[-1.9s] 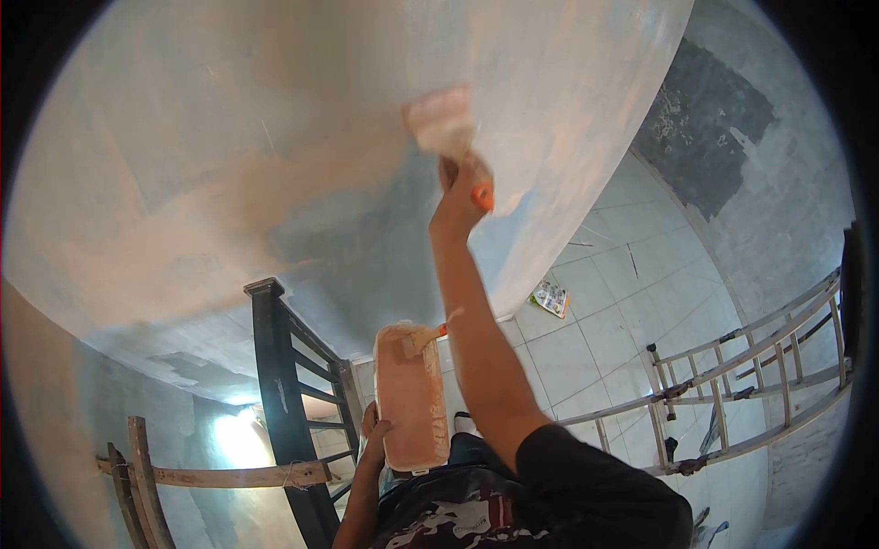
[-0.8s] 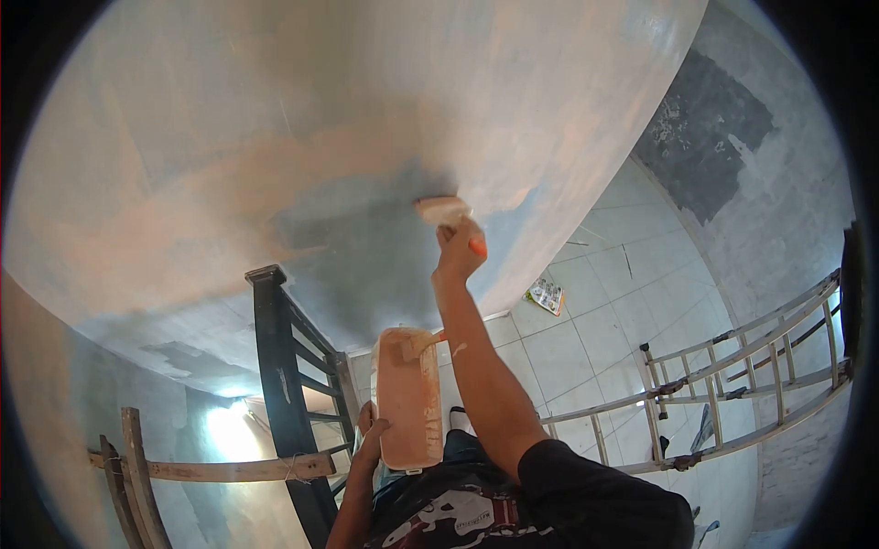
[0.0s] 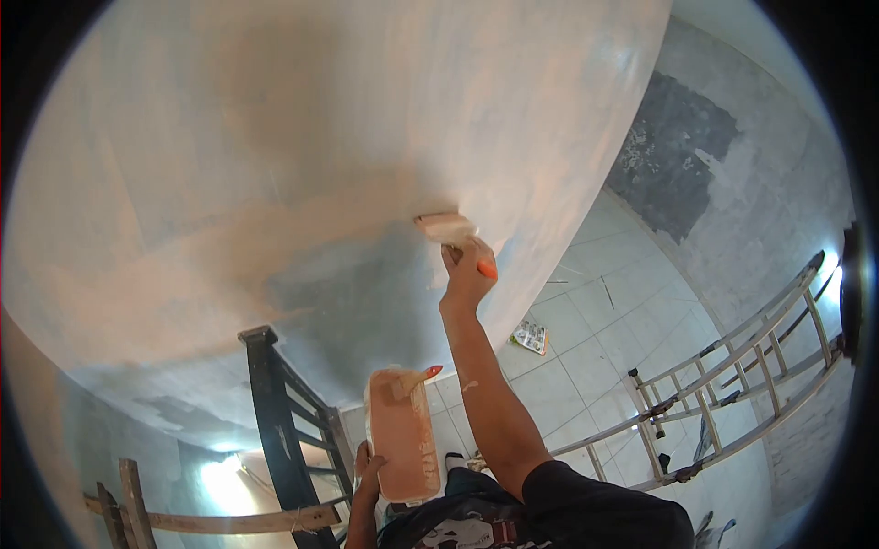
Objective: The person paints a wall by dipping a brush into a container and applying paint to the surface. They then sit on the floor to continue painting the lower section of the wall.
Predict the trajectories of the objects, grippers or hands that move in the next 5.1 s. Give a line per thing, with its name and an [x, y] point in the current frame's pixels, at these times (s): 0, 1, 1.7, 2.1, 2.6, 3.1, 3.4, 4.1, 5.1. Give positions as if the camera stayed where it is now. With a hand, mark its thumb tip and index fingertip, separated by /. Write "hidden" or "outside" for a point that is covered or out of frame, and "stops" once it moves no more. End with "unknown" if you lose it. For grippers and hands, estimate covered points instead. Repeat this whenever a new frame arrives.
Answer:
wide paintbrush with orange-tipped handle: [456, 236] [476, 211] [407, 277] [411, 275] [435, 360] [443, 396] [421, 415] [405, 425] [402, 422]
left hand: [382, 460]/[375, 442] [382, 463]/[373, 445] [398, 470]/[378, 455] [402, 475]/[382, 463] [387, 450]/[378, 438] [395, 439]/[392, 428] [401, 443]/[395, 435] stops
right hand: [470, 238]/[468, 236] [488, 223]/[485, 215] [419, 307]/[418, 300] [426, 309]/[419, 304] [456, 364]/[453, 360] [457, 399]/[457, 396] [425, 410]/[422, 409] [403, 425]/[403, 422] [402, 420]/[403, 420]

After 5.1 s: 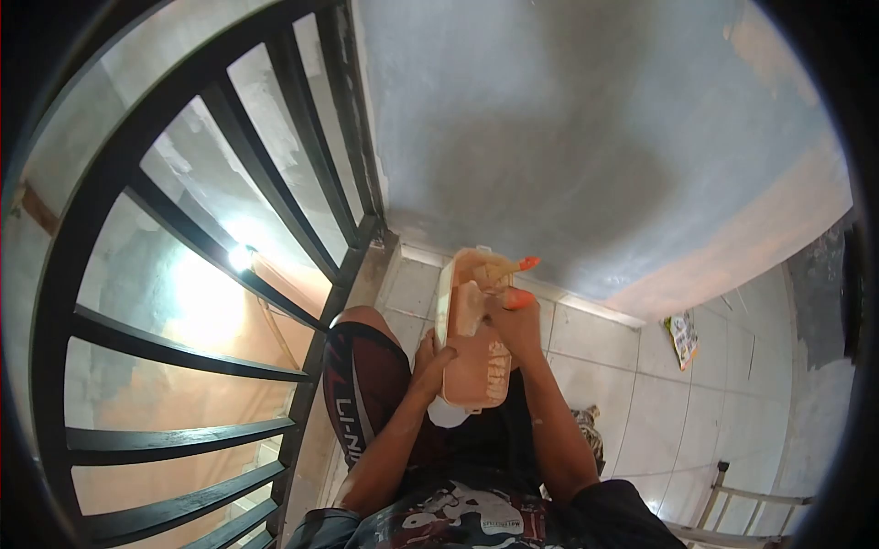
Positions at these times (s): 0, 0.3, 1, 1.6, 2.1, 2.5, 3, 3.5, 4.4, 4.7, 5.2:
wide paintbrush with orange-tipped handle: [486, 303] [503, 297] [535, 182] outside outside outside outside [388, 10] outside outside outside
right hand: [490, 300]/[490, 302] [535, 298]/[528, 294] [574, 203]/[570, 192] outside outside outside outside [398, 19]/[397, 9] outside outside outside

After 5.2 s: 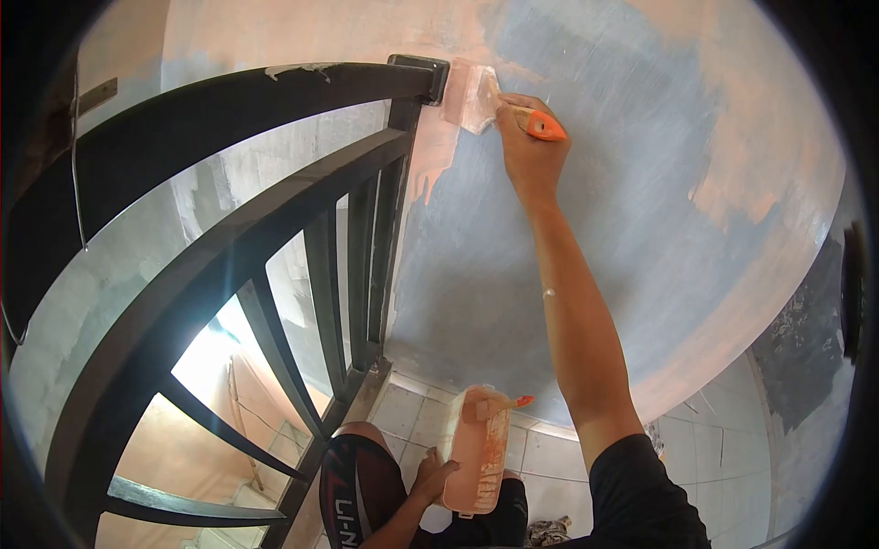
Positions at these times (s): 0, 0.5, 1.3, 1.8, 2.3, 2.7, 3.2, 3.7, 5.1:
wide paintbrush with orange-tipped handle: [496, 103] [500, 103] [545, 112] [646, 185] [697, 213] [504, 105] [706, 246] [752, 278] [725, 261]
rectangular plastic container of peach paint: [475, 452] [476, 451] [477, 455] [475, 454] [475, 454] [466, 455] [469, 455] [461, 452] [457, 453]
left hand: [456, 464]/[442, 451] [458, 464]/[446, 453] [458, 467]/[453, 454] [453, 467]/[446, 453] [452, 467]/[452, 454] [445, 464]/[441, 453] [446, 465]/[446, 454] [438, 461]/[440, 454] [435, 461]/[439, 452]
right hand: [508, 107]/[507, 103] [511, 106]/[510, 103] [558, 114]/[555, 111] [655, 195]/[657, 189] [684, 221]/[694, 212] [485, 131]/[490, 121] [712, 258]/[714, 252] [743, 281]/[748, 277] [711, 269]/[720, 262]

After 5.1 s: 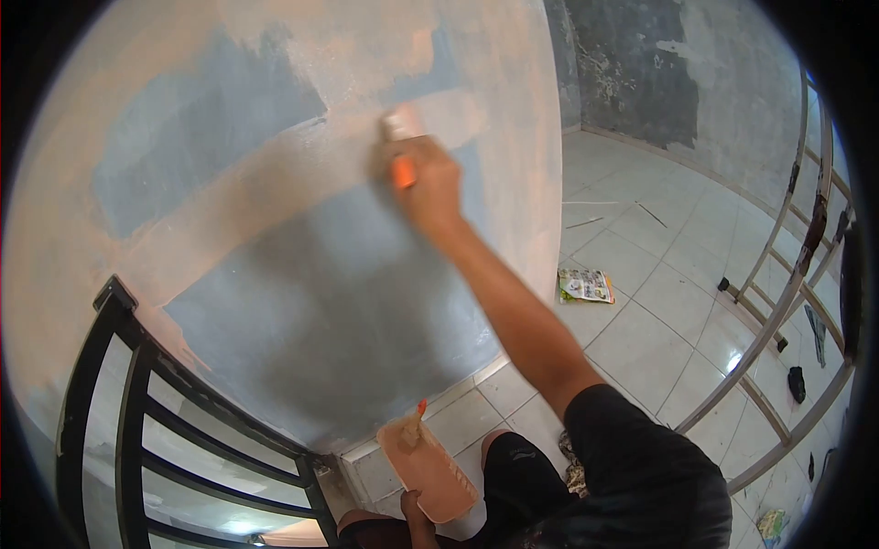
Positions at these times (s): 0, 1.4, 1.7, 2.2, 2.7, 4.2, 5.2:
wide paintbrush with orange-tipped handle: [400, 141] outside [479, 138] outside [474, 129] [380, 38] [452, 102]
rectangular plastic container of peach paint: [427, 469] [421, 463] [420, 464] [412, 454] [417, 461] [407, 467] [408, 469]
left hand: [416, 492]/[418, 480] [416, 488]/[422, 474] [411, 488]/[416, 472] [411, 480]/[418, 476] [409, 481]/[418, 474] [398, 489]/[402, 473] [399, 491]/[401, 477]
right hand: [395, 165]/[393, 150] [477, 1]/outside [504, 153]/[491, 149] outside [503, 149]/[487, 146] [410, 53]/[386, 47] [480, 125]/[460, 113]

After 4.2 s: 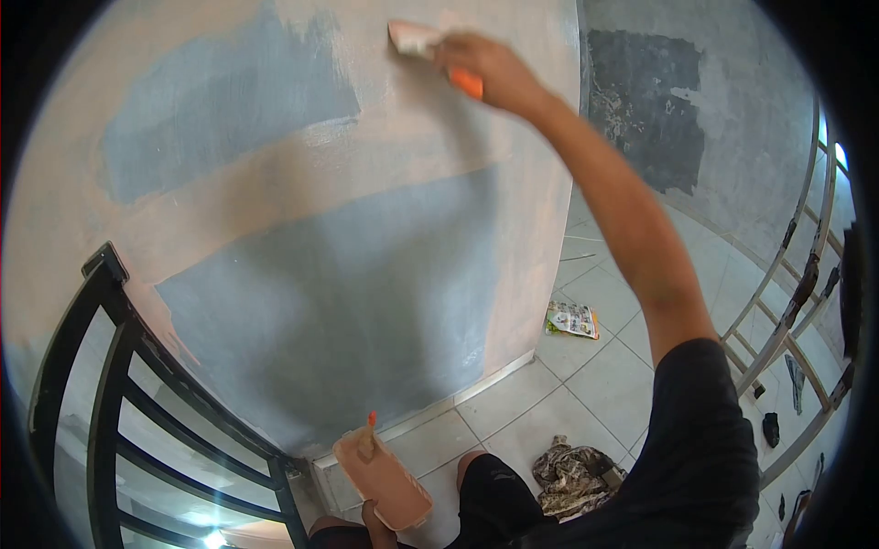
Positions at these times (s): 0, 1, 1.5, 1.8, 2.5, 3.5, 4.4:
wide paintbrush with orange-tipped handle: [430, 51] [484, 127] [348, 312] [337, 429] [155, 334] [165, 349] [149, 333]
right hand: [455, 71]/[434, 61] [507, 154]/[490, 139] [369, 314]/[355, 306] [345, 421]/[341, 417] [176, 362]/[172, 359] [186, 377]/[175, 374] [172, 371]/[167, 365]

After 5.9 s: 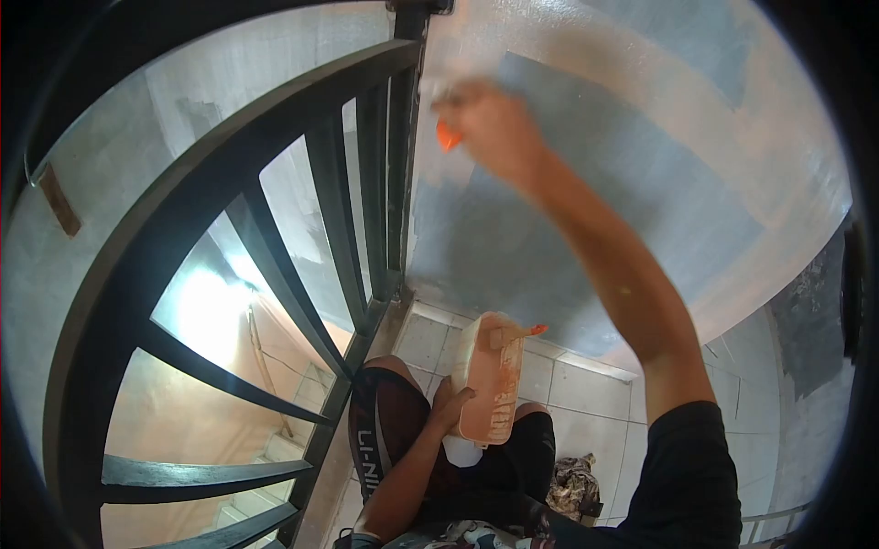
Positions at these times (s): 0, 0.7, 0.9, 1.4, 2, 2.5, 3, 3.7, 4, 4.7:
wide paintbrush with orange-tipped handle: [453, 104] [473, 133] [514, 64] [486, 142] [504, 248] [527, 346] [497, 355] [530, 362] [629, 194] hidden
right hand: [454, 119]/[441, 112] [475, 159]/[463, 152] [503, 105]/[497, 91] [491, 168]/[484, 161] [513, 272]/[506, 260] [532, 343]/[532, 339] [493, 364]/[494, 359] [558, 369]/[551, 364] [658, 203]/[654, 194] unknown

